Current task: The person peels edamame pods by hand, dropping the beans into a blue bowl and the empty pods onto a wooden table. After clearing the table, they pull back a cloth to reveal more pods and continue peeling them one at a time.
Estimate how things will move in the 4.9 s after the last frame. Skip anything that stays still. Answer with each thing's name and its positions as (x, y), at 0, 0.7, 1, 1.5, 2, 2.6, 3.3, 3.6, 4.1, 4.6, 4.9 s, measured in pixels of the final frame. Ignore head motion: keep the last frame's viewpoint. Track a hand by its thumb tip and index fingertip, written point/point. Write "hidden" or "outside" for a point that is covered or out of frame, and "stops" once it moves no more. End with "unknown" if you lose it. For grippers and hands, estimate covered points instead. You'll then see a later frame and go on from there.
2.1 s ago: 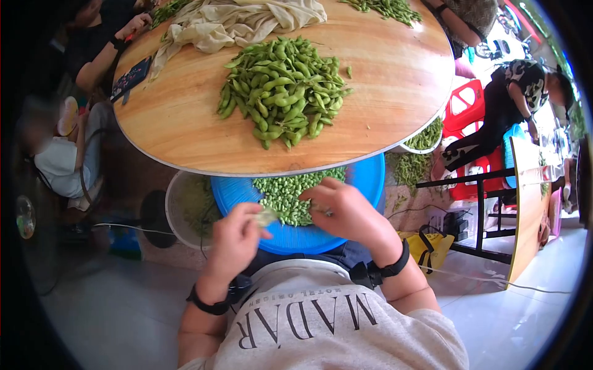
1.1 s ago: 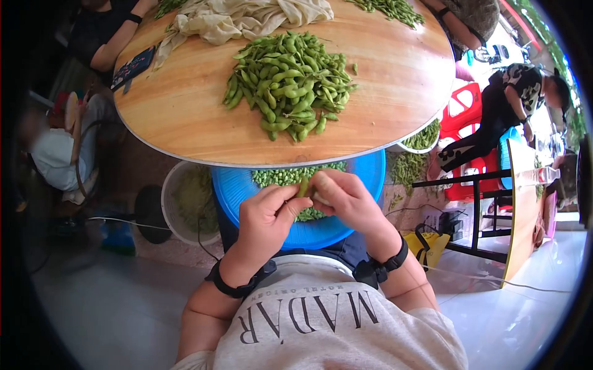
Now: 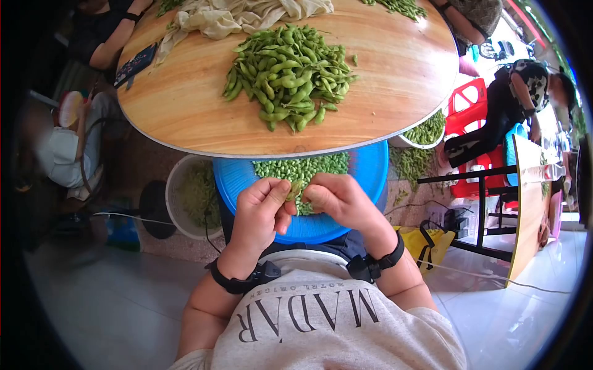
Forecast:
green edamame pod: (295, 191) (313, 197) (311, 198) (307, 201) (306, 199) (307, 193) (242, 181) (177, 193) hidden hidden hidden
green edamame pod: (330, 106) (330, 106) (330, 106) (330, 106) (330, 106) (330, 106) (330, 106) (333, 107) (324, 144) (312, 189) (309, 195)
left hand: (283, 180)/(292, 193) (307, 201)/(310, 206) (307, 201)/(311, 204) (305, 202)/(308, 206) (303, 201)/(306, 204) (302, 194)/(306, 197) (237, 187)/(241, 180) (166, 201)/(162, 181) (301, 165)/(307, 147) (311, 196)/(310, 183) (308, 201)/(307, 191)
right hand: (307, 189)/(309, 194) (314, 210)/(317, 195) (323, 206)/(317, 194) (317, 206)/(310, 198) (314, 203)/(316, 204) (315, 190)/(312, 188) (334, 196)/(327, 186) (338, 115)/(345, 111) (335, 151)/(334, 148) (325, 172)/(318, 197) (315, 183)/(308, 201)

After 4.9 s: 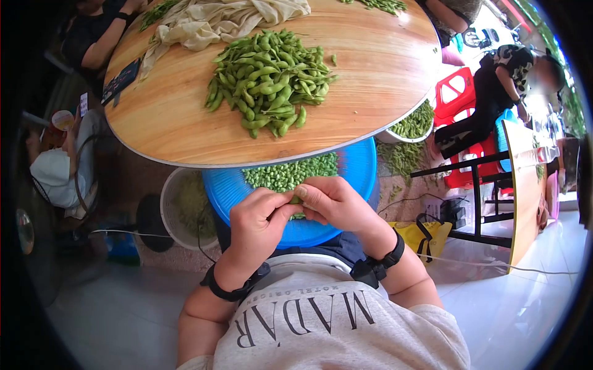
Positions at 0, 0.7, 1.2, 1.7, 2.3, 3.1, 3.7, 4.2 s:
green edamame pod: (296, 199) (294, 201) (284, 194) (184, 209) hidden hidden hidden hidden
green edamame pod: (301, 117) (301, 117) (301, 117) (301, 117) (301, 189) (293, 200) (291, 217) (291, 196)
left hand: (294, 205)/(292, 195) (294, 207)/(292, 203) (279, 189)/(285, 191) (184, 209)/(178, 200) (299, 195)/(298, 175) (291, 207)/(289, 202) (284, 198)/(290, 209) (288, 195)/(293, 204)
right hand: (298, 187)/(294, 205) (297, 195)/(296, 207) (307, 190)/(309, 185) (317, 136)/(326, 125) (310, 178)/(308, 185) (295, 197)/(296, 207) (289, 208)/(298, 198) (295, 206)/(295, 191)

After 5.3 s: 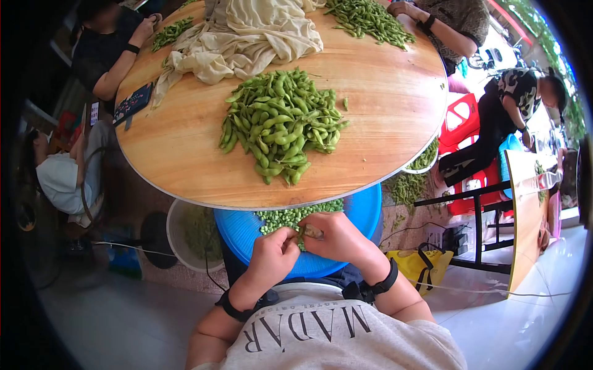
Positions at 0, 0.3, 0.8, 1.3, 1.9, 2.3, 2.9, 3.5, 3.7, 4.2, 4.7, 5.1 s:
green edamame pod: (300, 237) (241, 234) hidden hidden hidden hidden hidden hidden hidden hidden hidden hidden
green edamame pod: hidden hidden (347, 137) (296, 213) (295, 232) (290, 237) (302, 241) (299, 241) (235, 236) hidden hidden hidden
green edamame pod: hidden hidden hidden hidden hidden hidden hidden hidden hidden (323, 158) (320, 194) (312, 219)
left hand: (295, 240)/(296, 236) (236, 239)/(241, 230) (247, 229)/(251, 217) (300, 224)/(303, 210) (295, 242)/(293, 231) (282, 232)/(290, 235) (298, 240)/(301, 243) (293, 240)/(294, 230) (229, 234)/(233, 228) (271, 219)/(267, 204) (314, 207)/(309, 199) (308, 229)/(301, 226)
right hand: (309, 238)/(303, 225) (334, 229)/(325, 220) (354, 138)/(353, 134) (328, 204)/(315, 220) (298, 226)/(297, 240) (297, 237)/(299, 243) (309, 238)/(309, 228) (311, 243)/(308, 235) (334, 204)/(331, 188) (337, 163)/(330, 153) (358, 179)/(344, 192) (324, 207)/(317, 226)

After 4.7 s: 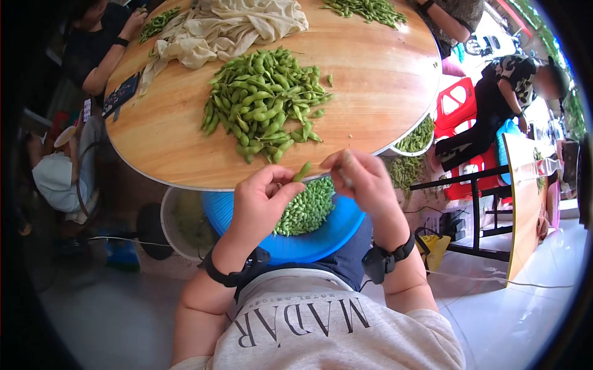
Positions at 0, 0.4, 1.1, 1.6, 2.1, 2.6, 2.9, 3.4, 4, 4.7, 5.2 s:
green edamame pod: (302, 172) (291, 197) (273, 195) (280, 218) (272, 224) hidden hidden hidden hidden hidden hidden
green edamame pod: hidden hidden hidden hidden hidden (318, 127) (293, 159) (295, 199) (287, 208) (291, 208) (296, 219)
left hand: (295, 186)/(290, 177) (289, 208)/(281, 205) (268, 206)/(268, 206) (274, 216)/(275, 222) (261, 222)/(261, 220) (219, 214)/(220, 205) (290, 176)/(298, 167) (293, 212)/(290, 199) (283, 221)/(283, 209) (288, 203)/(295, 210) (285, 216)/(291, 219)
right hand: (341, 154)/(326, 169) (303, 184)/(298, 205) (277, 194)/(280, 209) (279, 231)/(288, 211) (300, 226)/(297, 213) (327, 135)/(333, 136) (310, 165)/(307, 171) (308, 183)/(300, 210) (294, 194)/(288, 213) (295, 207)/(301, 212) (302, 218)/(305, 223)

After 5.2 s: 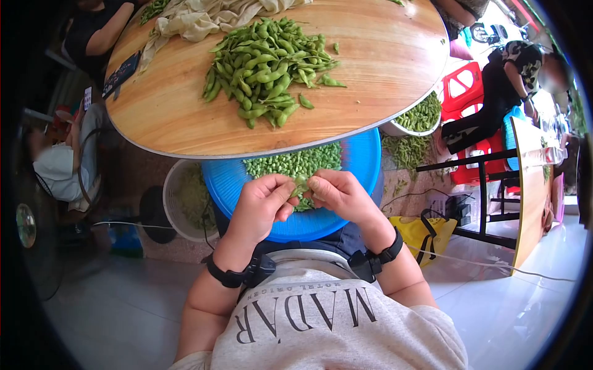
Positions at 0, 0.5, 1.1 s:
green edamame pod: (301, 186) (295, 197) (296, 189)
left hand: (290, 183)/(296, 187) (288, 198)/(293, 195) (290, 188)/(291, 179)
right hand: (307, 185)/(311, 191) (305, 193)/(298, 185) (302, 198)/(307, 195)

